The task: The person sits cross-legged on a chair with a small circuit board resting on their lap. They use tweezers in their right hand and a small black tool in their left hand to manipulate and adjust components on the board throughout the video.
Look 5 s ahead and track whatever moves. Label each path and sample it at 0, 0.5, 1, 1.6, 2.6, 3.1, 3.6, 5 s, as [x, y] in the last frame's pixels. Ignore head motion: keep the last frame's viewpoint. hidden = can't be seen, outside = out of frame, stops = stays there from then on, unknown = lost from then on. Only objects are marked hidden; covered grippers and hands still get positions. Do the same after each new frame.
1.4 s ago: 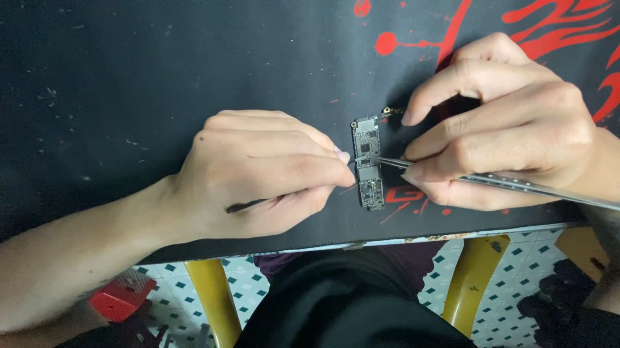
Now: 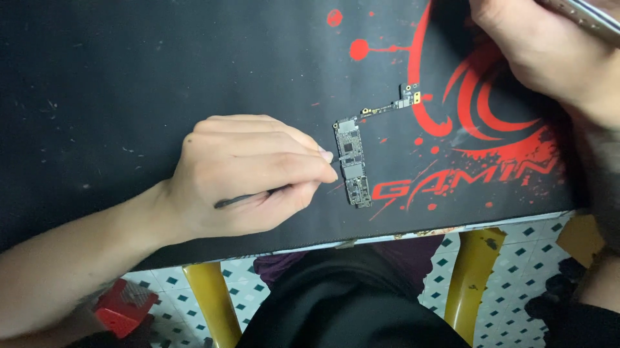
metal tweezers: hidden hidden [584, 23] [480, 177] [465, 211] [467, 155] [463, 177] [462, 188]

